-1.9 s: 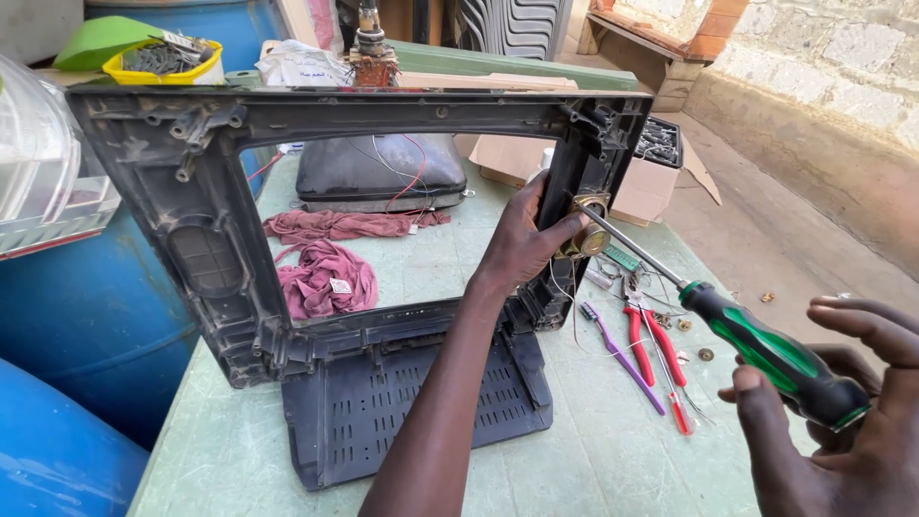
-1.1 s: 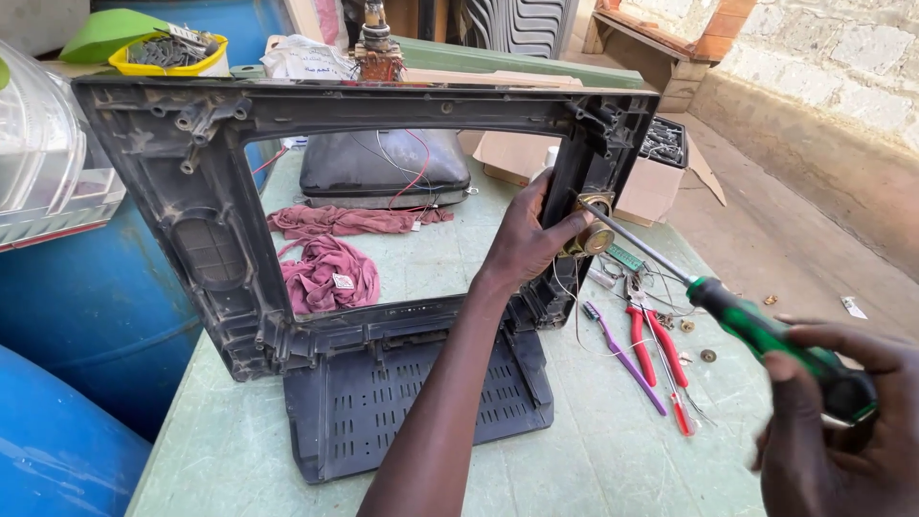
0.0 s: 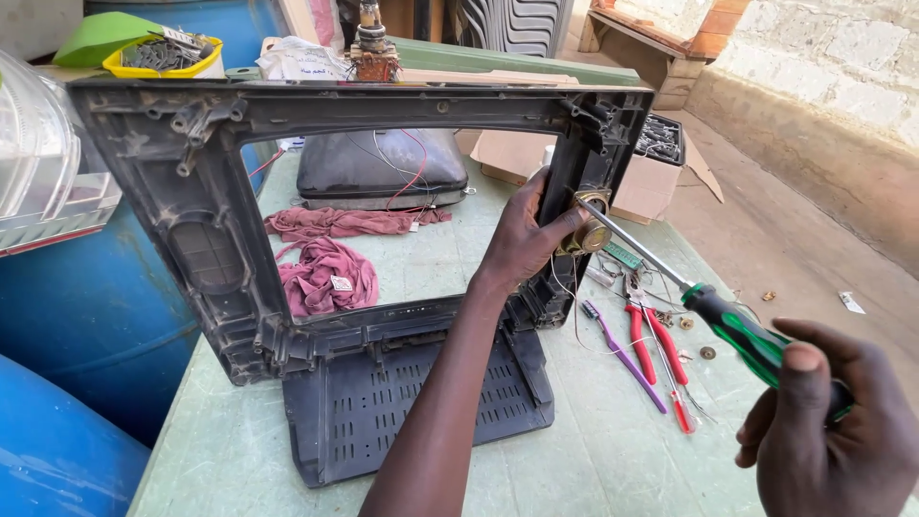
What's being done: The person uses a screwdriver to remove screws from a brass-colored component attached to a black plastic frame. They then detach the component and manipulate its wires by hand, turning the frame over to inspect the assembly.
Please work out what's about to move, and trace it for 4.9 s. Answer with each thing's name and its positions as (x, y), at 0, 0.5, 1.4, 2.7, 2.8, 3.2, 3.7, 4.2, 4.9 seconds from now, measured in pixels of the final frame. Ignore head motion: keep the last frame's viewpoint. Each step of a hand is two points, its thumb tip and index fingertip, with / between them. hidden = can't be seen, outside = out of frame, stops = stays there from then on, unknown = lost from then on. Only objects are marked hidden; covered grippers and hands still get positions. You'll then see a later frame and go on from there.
green and black screwdriver: (721, 313) (735, 309) (700, 325) (689, 327) (694, 315) (706, 339) (686, 336) (681, 338) (681, 343)
left hand: (589, 212)/(585, 176) (591, 210)/(582, 175) (592, 214)/(588, 185) (599, 231)/(597, 180) (597, 231)/(594, 183) (598, 223)/(593, 195) (595, 222)/(592, 188) (592, 221)/(590, 193) (594, 223)/(587, 181)
right hand: (807, 345)/(792, 327) (781, 351)/(833, 325) (706, 367)/(753, 328) (709, 376)/(730, 341) (708, 379)/(734, 350) (723, 397)/(740, 352) (702, 394)/(730, 350) (705, 386)/(728, 374) (719, 361)/(679, 390)

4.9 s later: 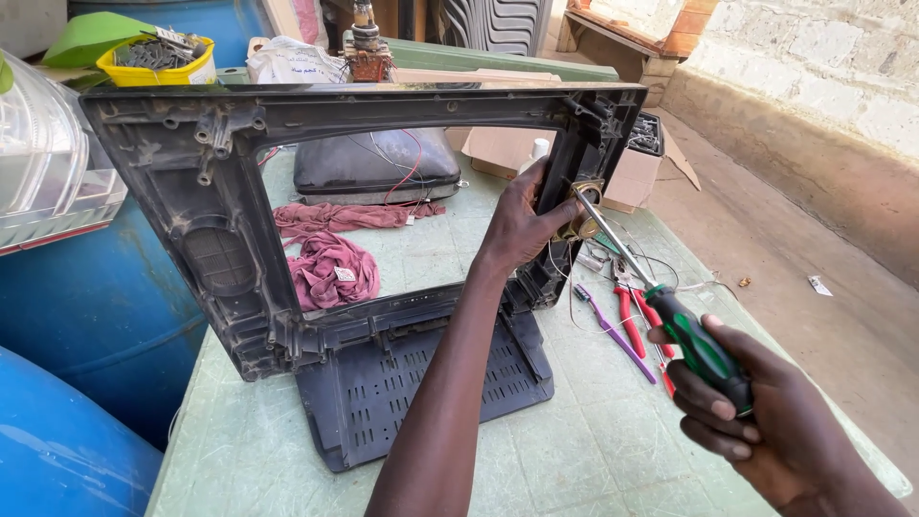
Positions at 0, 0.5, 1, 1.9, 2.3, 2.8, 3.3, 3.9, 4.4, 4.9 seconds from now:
green and black screwdriver: (668, 306) (664, 303) (661, 303) (670, 391) (694, 396) (689, 381) (684, 374) (677, 383) (679, 381) (668, 385)
black plastic TV frame with brass speaker: (399, 313) (399, 314) (402, 311) (422, 308) (445, 310) (441, 311) (432, 311) stops
left hand: (585, 202)/(577, 164) (585, 202)/(583, 171) (587, 201)/(580, 164) (590, 247)/(533, 203) (620, 269)/(578, 209) (613, 267)/(566, 206) (608, 267)/(556, 208) (611, 263)/(573, 213) stops
right hand: (702, 320)/(667, 348) (668, 343)/(672, 297) (668, 328)/(659, 303) (694, 431)/(671, 388) (711, 440)/(695, 390) (703, 429)/(691, 373) (699, 435)/(696, 375) (710, 404)/(686, 404) (700, 396)/(664, 397) (703, 393)/(655, 404)

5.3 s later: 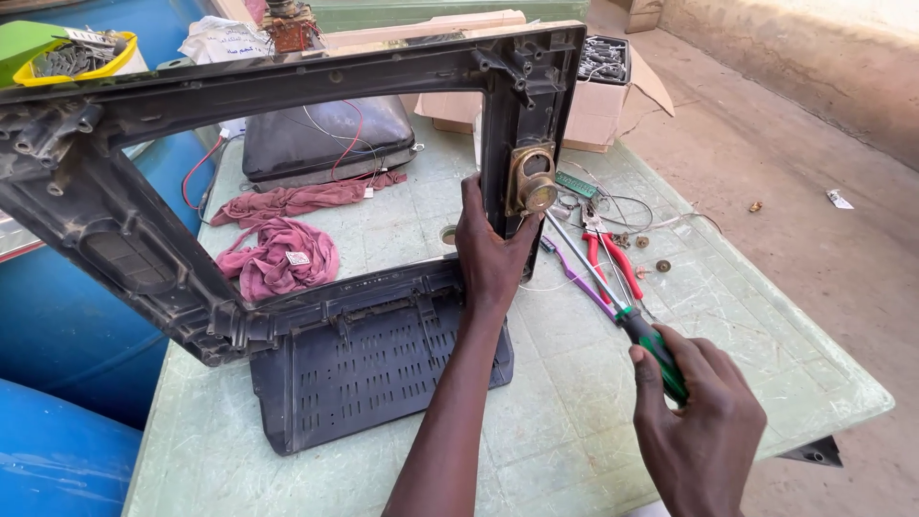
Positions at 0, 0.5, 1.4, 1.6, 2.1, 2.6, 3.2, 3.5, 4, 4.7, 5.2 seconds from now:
green and black screwdriver: (629, 319) (622, 321) (616, 320) (628, 315) (621, 315) (618, 319) (631, 314) (620, 316) (605, 323) (606, 327) (597, 323)
left hand: (542, 207)/(491, 169) (544, 208)/(496, 174) (541, 208)/(489, 171) (541, 208)/(492, 174) (538, 210)/(487, 173) (539, 209)/(494, 174) (539, 210)/(499, 180) (537, 209)/(501, 184) (535, 210)/(501, 186) (536, 212)/(485, 172) (533, 211)/(486, 175)
right hand: (638, 348)/(646, 331) (629, 362)/(647, 343) (627, 351)/(633, 348) (649, 335)/(653, 315) (636, 353)/(642, 335) (623, 360)/(644, 345) (635, 350)/(646, 328) (649, 336)/(620, 322) (621, 344)/(617, 321) (625, 335)/(611, 355) (607, 343)/(609, 336)

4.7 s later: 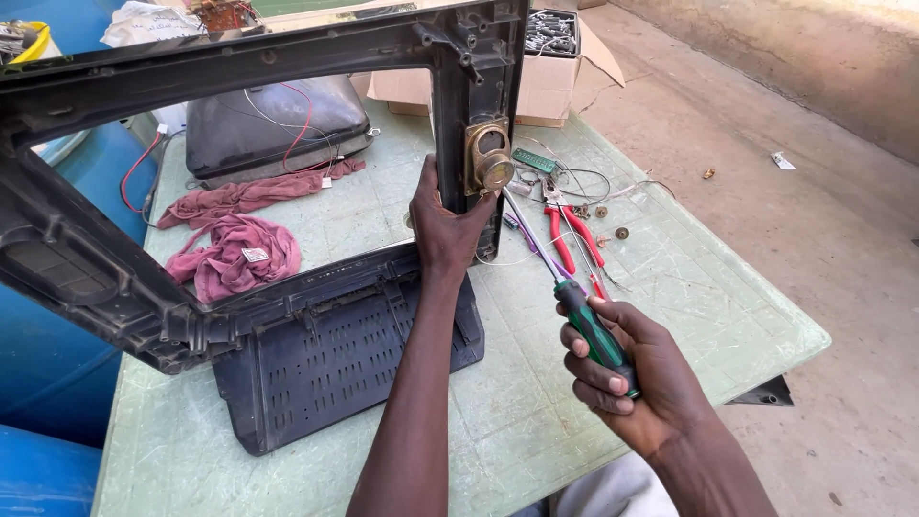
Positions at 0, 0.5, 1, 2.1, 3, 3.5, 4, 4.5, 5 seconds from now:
green and black screwdriver: (570, 294) (561, 292) (569, 285) (561, 286) (647, 219) (528, 179) (513, 208) stops
left hand: (495, 188)/(441, 151) (492, 187)/(443, 153) (496, 183)/(464, 154) (494, 183)/(454, 152) (502, 193)/(465, 157) (468, 176)/(476, 161) (411, 234)/(405, 210) (359, 434)/(373, 417) (352, 437)/(368, 423)
right hand: (588, 300)/(577, 321) (571, 310)/(574, 303) (573, 307)/(574, 270) (562, 301)/(562, 262) (648, 243)/(646, 203) (517, 209)/(527, 201) (527, 169)/(498, 161) (505, 117)/(484, 140) (515, 91)/(504, 129)

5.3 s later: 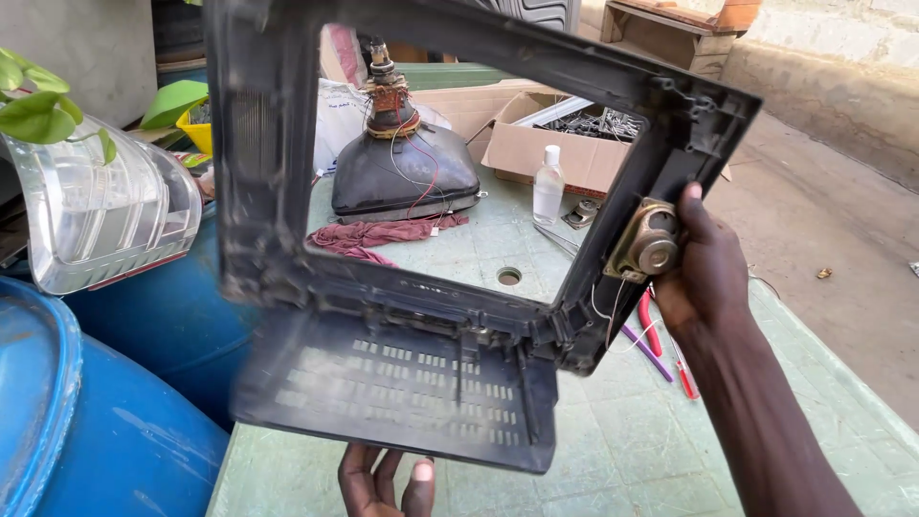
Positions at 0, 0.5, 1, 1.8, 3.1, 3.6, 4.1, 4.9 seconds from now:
black plastic TV frame with brass speaker: (424, 304) (388, 242) (396, 283) (399, 340) (408, 340) stops
thin white speaker wire: (603, 313) (603, 313) (603, 313) (603, 313) (603, 313) (472, 477) (474, 477) (445, 454)
left hand: (426, 465)/(373, 436) (421, 404)/(337, 364) (325, 389)/(322, 368) (338, 366)/(356, 369) (488, 511)/(488, 493) (465, 488)/(464, 497) (462, 494)/(465, 483) (415, 473)/(427, 449)
right hand: (688, 188)/(672, 200) (642, 305)/(626, 294) (590, 418)/(594, 385) (577, 450)/(568, 442) outside/(539, 505) outside/(480, 516) outside/(524, 509) (483, 407)/(475, 402)

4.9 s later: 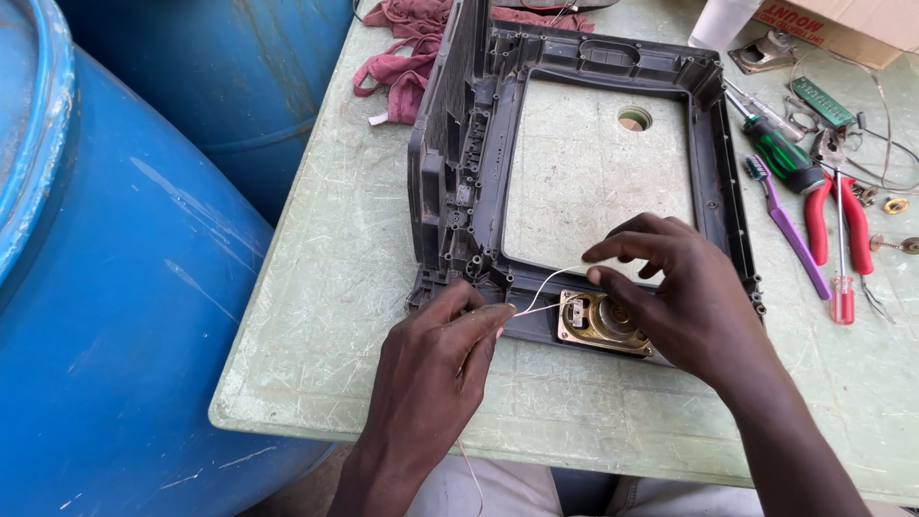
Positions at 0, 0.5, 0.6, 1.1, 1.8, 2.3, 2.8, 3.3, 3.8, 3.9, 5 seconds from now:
thin white speaker wire: (523, 312) (552, 342) (551, 345) (537, 319) (547, 319) (551, 315) (544, 318) (544, 316) (546, 317) stops
left hand: (497, 327)/(517, 304) (582, 424)/(590, 385) (601, 442)/(604, 387) (538, 363)/(528, 309) (548, 313)/(566, 318) (552, 298)/(545, 317) (546, 302)/(542, 306) (550, 307)/(545, 310) (552, 301)/(549, 304) stops
right hand: (593, 271)/(582, 262) (589, 285)/(582, 286) (589, 288)/(583, 287) (595, 318)/(583, 313) (569, 338)/(560, 327) (568, 330)/(575, 334) (565, 325)/(572, 330) (565, 330)/(565, 331) (573, 323)/(574, 326) (573, 324)/(575, 322) (586, 313)/(580, 312)

